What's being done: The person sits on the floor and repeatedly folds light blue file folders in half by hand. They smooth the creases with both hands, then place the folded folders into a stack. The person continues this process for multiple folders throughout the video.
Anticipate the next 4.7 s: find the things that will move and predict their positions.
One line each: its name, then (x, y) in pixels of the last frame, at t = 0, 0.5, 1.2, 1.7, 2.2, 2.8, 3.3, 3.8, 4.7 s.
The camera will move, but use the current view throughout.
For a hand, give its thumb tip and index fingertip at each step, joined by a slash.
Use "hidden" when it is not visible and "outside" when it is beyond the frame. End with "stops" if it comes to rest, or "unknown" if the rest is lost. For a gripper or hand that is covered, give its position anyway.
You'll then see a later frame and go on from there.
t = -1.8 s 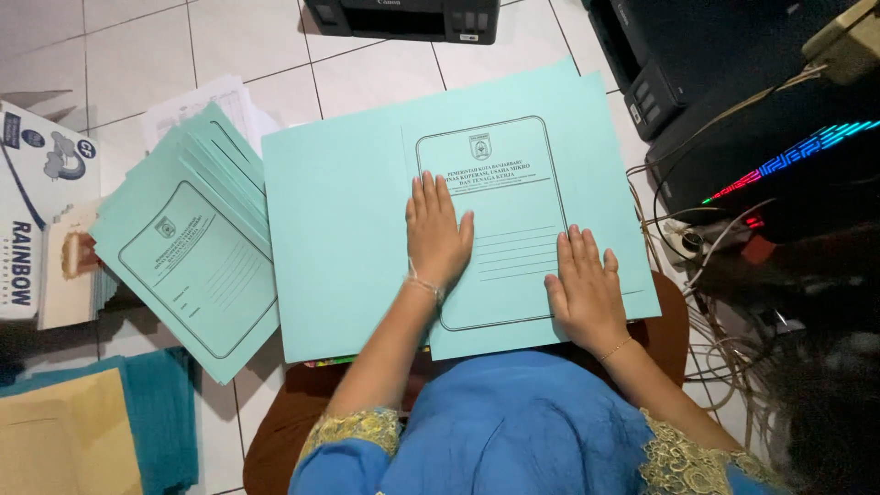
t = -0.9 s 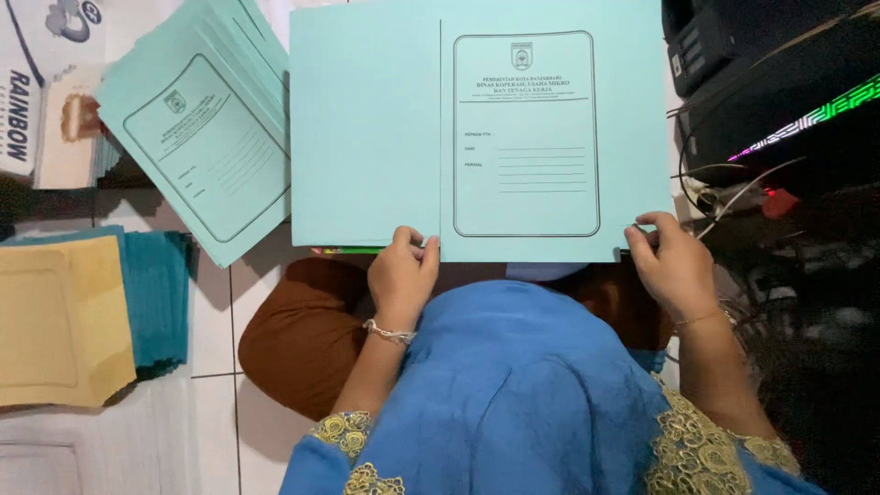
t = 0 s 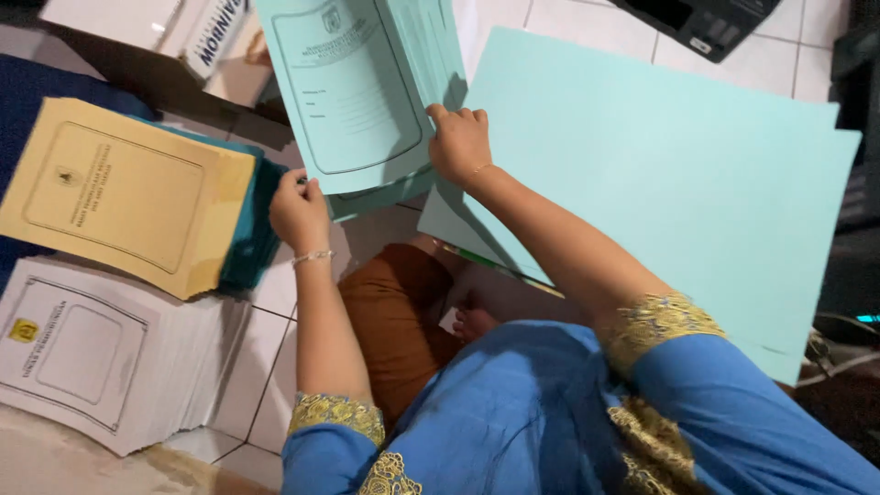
light blue printed file folder: (349, 85) (371, 111) stops
light blue printed file folder: (633, 193) (633, 193) (617, 182) (599, 183) (607, 186) (614, 183) (602, 184) (607, 185) (612, 188)
left hand: (313, 185)/(306, 177) (399, 176)/(371, 159) (652, 284)/(633, 217) (646, 278)/(629, 209) (682, 113)/(647, 72) (621, 285)/(607, 226) (615, 294)/(602, 235) stops
right hand: (439, 140)/(432, 116) (508, 203)/(512, 163) (705, 291)/(758, 275) (764, 123)/(814, 112) (726, 279)/(779, 267) (756, 316)/(787, 265) (727, 253)/(783, 240) (727, 244)/(795, 229) (759, 145)/(811, 132)

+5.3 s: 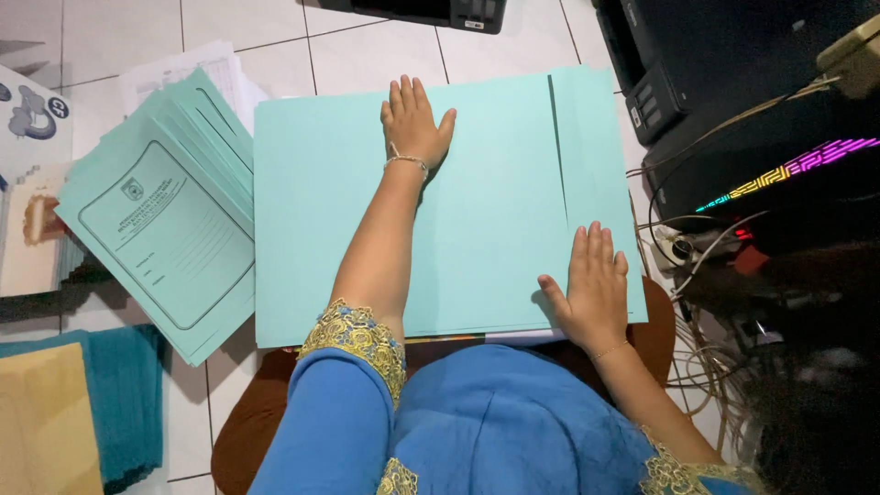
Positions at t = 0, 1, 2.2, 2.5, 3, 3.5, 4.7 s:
light blue printed file folder: (440, 209) (435, 210) (429, 211) (431, 211) (429, 211) (444, 214) (495, 195)
left hand: (454, 110)/(416, 83) (480, 292)/(442, 241) (354, 304)/(296, 284) (261, 331)/(256, 328) (263, 335)/(249, 334) (382, 315)/(377, 291) (487, 247)/(448, 199)
right hand: (540, 275)/(580, 231) (540, 234)/(576, 195) (527, 110)/(558, 83) (561, 128)/(573, 101) (489, 166)/(506, 134) (604, 127)/(572, 112) (508, 88)/(536, 58)

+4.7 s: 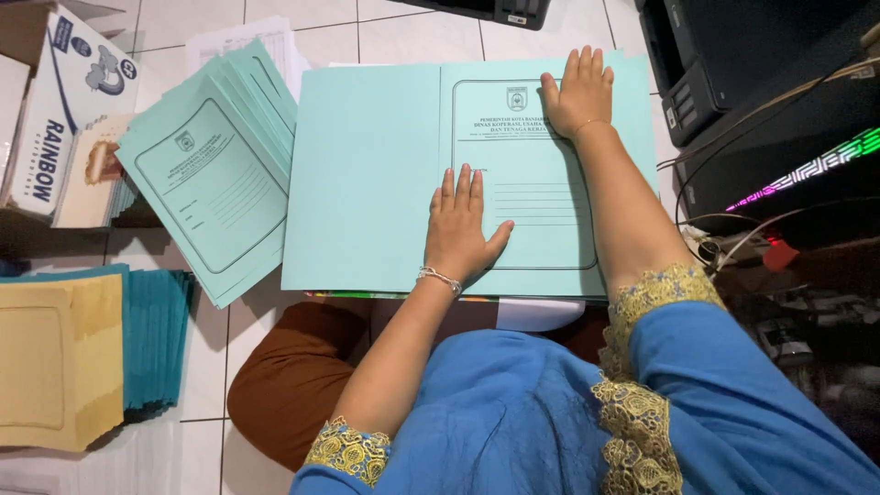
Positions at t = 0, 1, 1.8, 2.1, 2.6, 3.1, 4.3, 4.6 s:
left hand: (510, 222)/(477, 173) (520, 253)/(506, 208) (489, 252)/(474, 210) (494, 231)/(470, 191) (492, 158)/(469, 125) (492, 248)/(479, 207) (499, 97)/(474, 68) (495, 223)/(475, 184)
right hand: (545, 74)/(576, 49) (545, 262)/(560, 223) (554, 100)/(574, 70) (556, 246)/(577, 209) (558, 246)/(575, 211) (557, 245)/(574, 211) (562, 246)/(586, 210) (561, 245)/(583, 210)

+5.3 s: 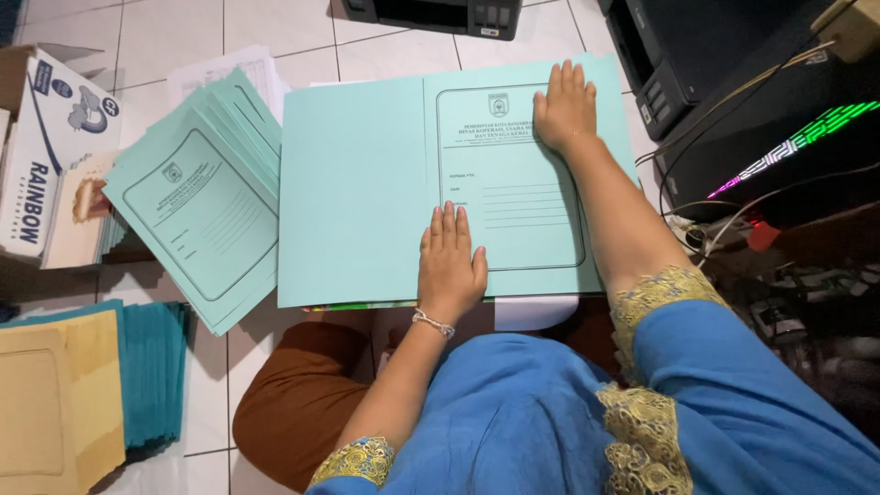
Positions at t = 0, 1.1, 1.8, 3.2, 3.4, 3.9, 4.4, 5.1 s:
light blue printed file folder: (509, 179) (517, 178) (508, 183) (194, 226) stops
light blue printed file folder: (357, 193) (357, 193) (357, 193) (357, 193) (357, 193) (454, 183) (448, 199) (452, 200)
left hand: (481, 249)/(461, 209) (503, 249)/(484, 208) (439, 263)/(414, 260) (226, 306)/(205, 310) (305, 264)/(277, 256) (487, 252)/(444, 208) (482, 280)/(438, 231) (480, 214)/(434, 181)
right hand: (540, 92)/(558, 64) (551, 239)/(574, 204) (617, 269)/(622, 251) (286, 281)/(279, 250) (402, 259)/(397, 234) (573, 250)/(599, 213) (531, 163)/(574, 136) (552, 254)/(595, 215)

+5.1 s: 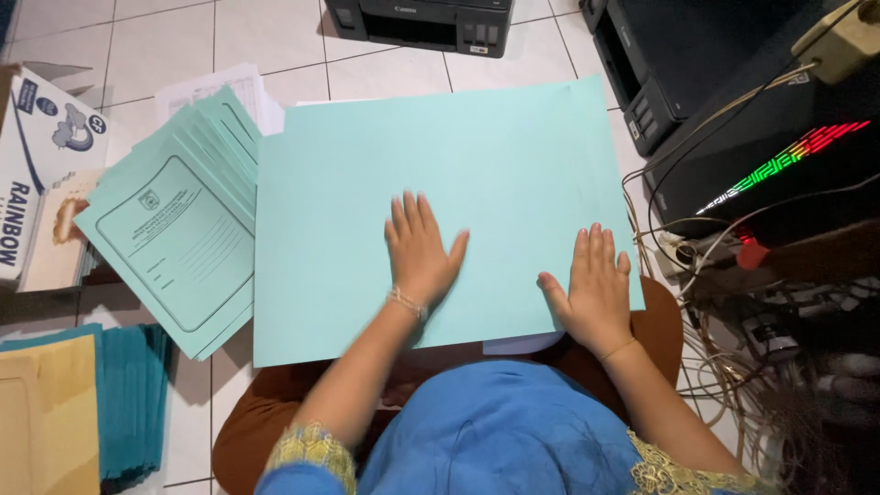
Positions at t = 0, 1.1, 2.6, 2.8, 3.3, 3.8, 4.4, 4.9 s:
left hand: (467, 234)/(421, 201) (459, 309)/(428, 266) (465, 308)/(427, 265) (467, 217)/(421, 186) (478, 268)/(437, 226) (479, 307)/(447, 257) (295, 333)/(226, 352) (315, 293)/(228, 300)
right hand: (540, 274)/(582, 234) (516, 123)/(549, 92) (522, 281)/(564, 237) (519, 283)/(563, 237) (523, 281)/(565, 238) (494, 138)/(528, 102) (559, 321)/(570, 273) (534, 298)/(535, 271)

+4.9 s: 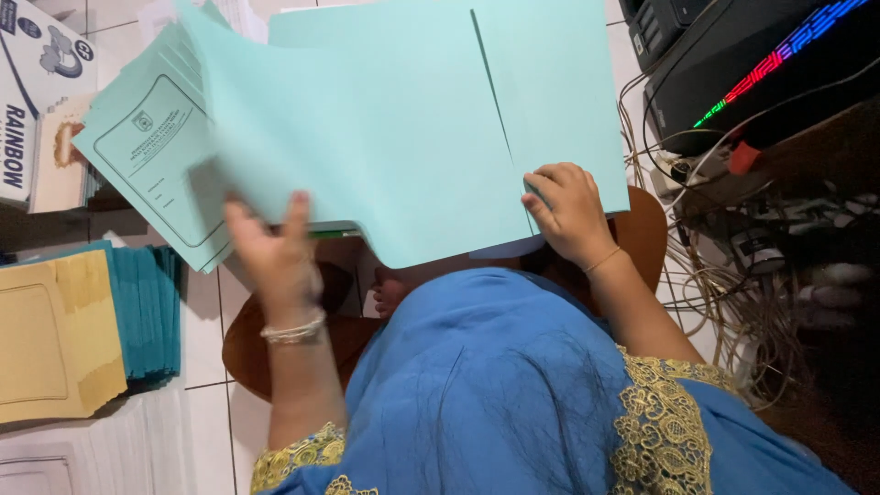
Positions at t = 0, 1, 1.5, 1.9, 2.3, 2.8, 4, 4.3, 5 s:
light blue printed file folder: (426, 131) (441, 141) (437, 140) (445, 138) (443, 134) (442, 132) (449, 143) (447, 130) (452, 129)
left hand: (299, 179)/(219, 192) (456, 184)/(410, 141) (439, 170)/(396, 139) (407, 45)/(366, 24) (420, 208)/(390, 171) (418, 208)/(396, 171) (416, 76)/(387, 47) (444, 188)/(418, 152) (428, 191)/(398, 156)
right hand: (520, 201)/(524, 179) (453, 138)/(483, 93) (466, 140)/(483, 99) (480, 171)/(495, 132) (480, 169)/(496, 130) (486, 184)/(505, 146) (474, 170)/(497, 132) (478, 149)/(492, 113) (461, 92)/(484, 57)

